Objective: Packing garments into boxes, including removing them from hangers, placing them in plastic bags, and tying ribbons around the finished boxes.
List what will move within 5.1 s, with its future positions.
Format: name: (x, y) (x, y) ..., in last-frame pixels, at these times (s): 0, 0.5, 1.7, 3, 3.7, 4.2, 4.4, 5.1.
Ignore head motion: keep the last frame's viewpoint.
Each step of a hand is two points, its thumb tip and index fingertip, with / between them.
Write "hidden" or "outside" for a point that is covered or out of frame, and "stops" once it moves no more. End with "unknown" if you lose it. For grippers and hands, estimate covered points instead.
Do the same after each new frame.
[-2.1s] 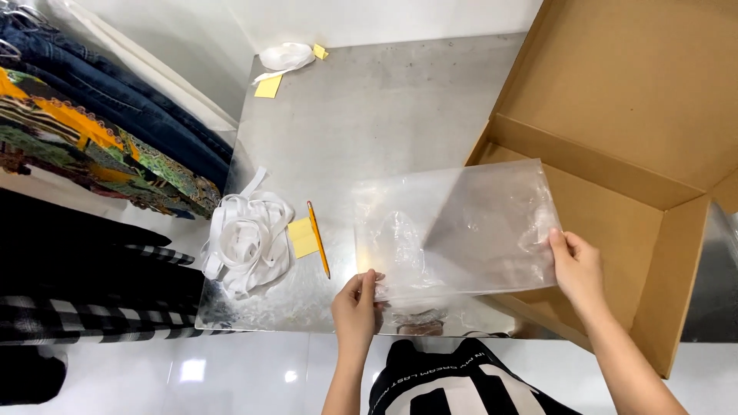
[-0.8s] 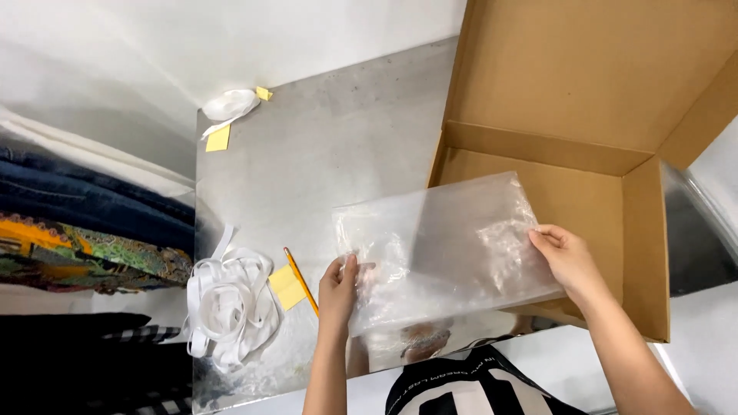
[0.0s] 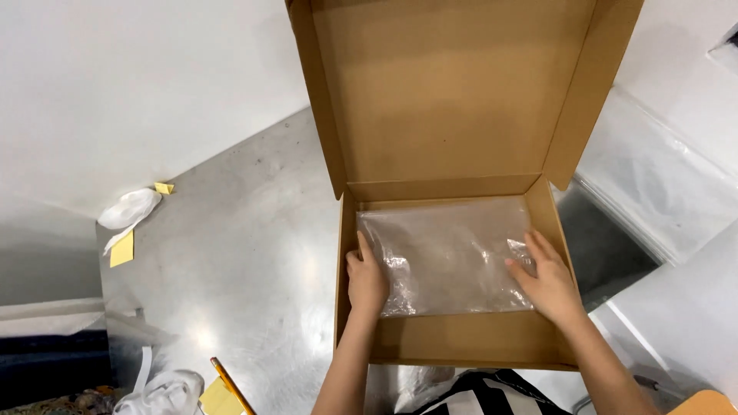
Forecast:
clear plastic bag: (445, 256) (455, 255) (451, 255) (450, 255) (452, 252) (453, 253) (458, 247) (447, 252)
left hand: (376, 275)/(356, 235) (404, 253)/(398, 228) (405, 247)/(400, 223) (416, 248)/(400, 221) (415, 246)/(398, 220) (408, 245)/(393, 221) stops
right hand: (509, 264)/(527, 235) (382, 243)/(387, 220) (432, 253)/(427, 229) (480, 226)/(492, 206) (442, 226)/(445, 204) (472, 222)/(484, 202) (397, 270)/(396, 239) (484, 258)/(486, 229)

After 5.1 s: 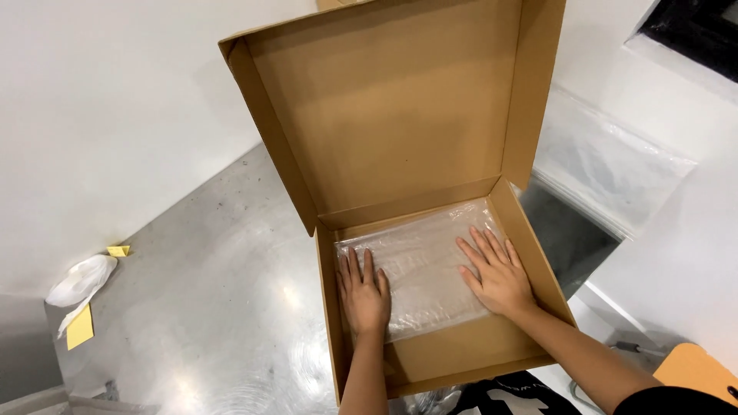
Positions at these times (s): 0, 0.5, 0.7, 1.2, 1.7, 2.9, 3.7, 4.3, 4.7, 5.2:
clear plastic bag: (424, 270) (426, 275) (428, 275) (427, 283) (476, 288) (694, 157) (616, 157) (623, 159) (645, 173) (645, 173)
left hand: (380, 272)/(367, 250) (378, 272)/(357, 258) (373, 273)/(347, 257) (376, 300)/(381, 275) (430, 342)/(474, 310) (609, 119)/(648, 110) (551, 157)/(513, 151) (563, 165)/(522, 155) (539, 178)/(540, 188) (360, 318)/(363, 300)
right hand: (461, 270)/(458, 240) (460, 271)/(458, 243) (461, 271)/(459, 243) (459, 274)/(462, 242) (486, 258)/(505, 233) outside/(734, 207) (669, 198)/(666, 196) (660, 195)/(699, 186) (620, 168)/(623, 147) (513, 145)/(507, 123)

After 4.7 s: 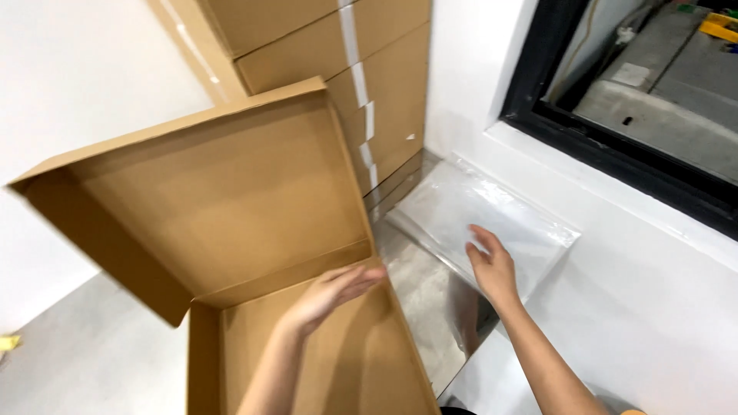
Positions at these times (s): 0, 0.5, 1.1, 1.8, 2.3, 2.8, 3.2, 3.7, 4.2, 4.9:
plain cardboard box: (254, 277) (303, 271) (317, 279) (342, 341) (339, 356) (305, 329) (272, 323) (261, 316) (236, 344) (233, 380)
left hand: (364, 264)/(381, 270) (217, 414)/(227, 392) outside/(189, 385) outside outside outside outside outside outside outside
right hand: (468, 244)/(471, 224) (355, 230)/(352, 208) (367, 264)/(363, 245) (460, 393)/(451, 375) (420, 404)/(436, 374) (452, 365)/(422, 327) (400, 381)/(386, 331) (401, 377)/(407, 303) (376, 401)/(402, 292) (385, 354)/(366, 332)

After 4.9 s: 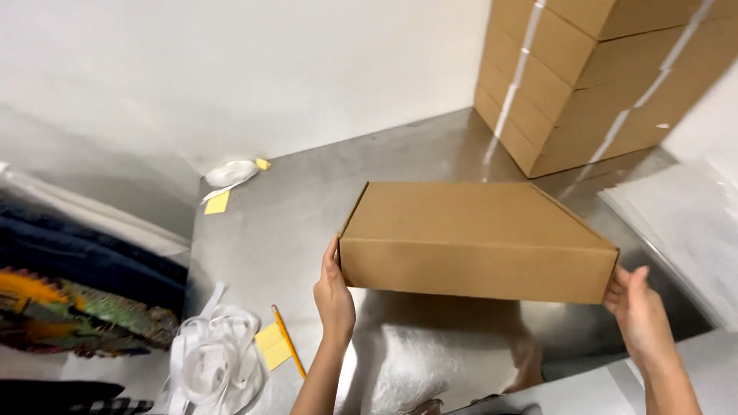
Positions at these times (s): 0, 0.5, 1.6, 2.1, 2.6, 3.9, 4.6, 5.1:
plain cardboard box: (473, 240) (361, 220) (315, 177) (311, 184) stops
cardboard box with white ribbon bow: hidden hidden hidden outside outside outside (464, 193) (459, 301)
yellow sticky note with writing: hidden hidden hidden outside outside outside (447, 123) (441, 245)
left hand: (327, 259)/(336, 234) (299, 277)/(281, 261) (273, 226)/(248, 216) (429, 170)/(418, 134) (647, 55)/(677, 6) outside (373, 302)/(394, 279) (381, 358)/(374, 341)
right hand: (645, 270)/(593, 259) (435, 256)/(452, 225) (403, 199)/(413, 187) (621, 145)/(601, 139) outside outside (599, 166)/(578, 180) (547, 270)/(532, 268)

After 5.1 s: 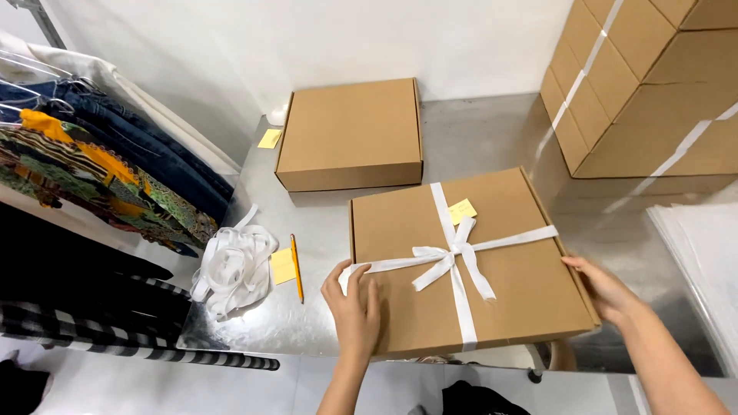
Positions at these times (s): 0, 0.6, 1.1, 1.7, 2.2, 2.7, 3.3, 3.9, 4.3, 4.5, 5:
yellow sticky note with writing: (462, 211) (462, 216) (465, 212) (483, 204) (487, 207) (490, 201) (490, 209) (490, 211) (485, 205) (483, 203) (489, 203)
left hand: (372, 282)/(370, 267) (426, 233)/(431, 224) (460, 221)/(461, 207) (484, 214)/(471, 195) (493, 216)/(483, 195) (483, 209)/(482, 203) (484, 213)/(473, 197) (496, 216)/(494, 205) (486, 211)/(479, 207) (486, 211)/(475, 204) (488, 205)/(480, 203)
right hand: (565, 259)/(552, 255) (468, 210)/(475, 213) (476, 210)/(478, 202) (493, 201)/(491, 205) (496, 202)/(491, 201) (499, 199)/(494, 201) (497, 207)/(491, 199) (496, 208)/(490, 203) (496, 204)/(489, 205) stops

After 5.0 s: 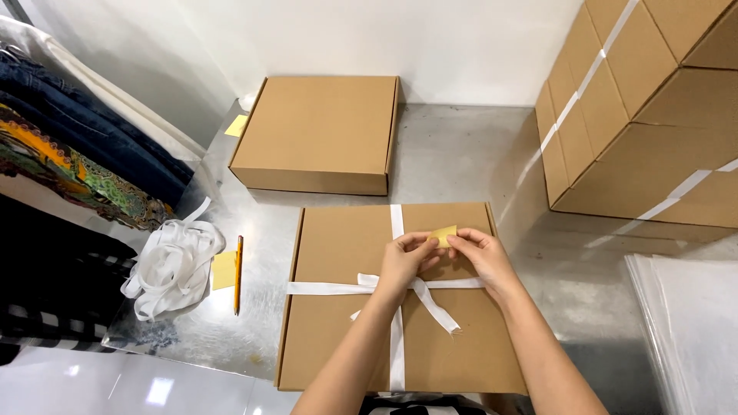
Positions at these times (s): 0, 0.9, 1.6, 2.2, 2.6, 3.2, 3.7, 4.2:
yellow sticky note with writing: (444, 236) (304, 249) (216, 290) (224, 273) stops
left hand: (440, 240)/(435, 234) (298, 252)/(302, 252) (202, 294)/(211, 295) (204, 284)/(211, 270) (225, 295)/(224, 270) (224, 294)/(228, 270) (237, 307)/(249, 285) (354, 330)/(347, 305)
right hand: (450, 235)/(447, 236) (300, 253)/(307, 256) (218, 291)/(221, 297) (238, 273)/(245, 274) (235, 269)/(245, 272) (235, 260)/(248, 259) (247, 246)/(250, 242) (442, 312)/(453, 304)

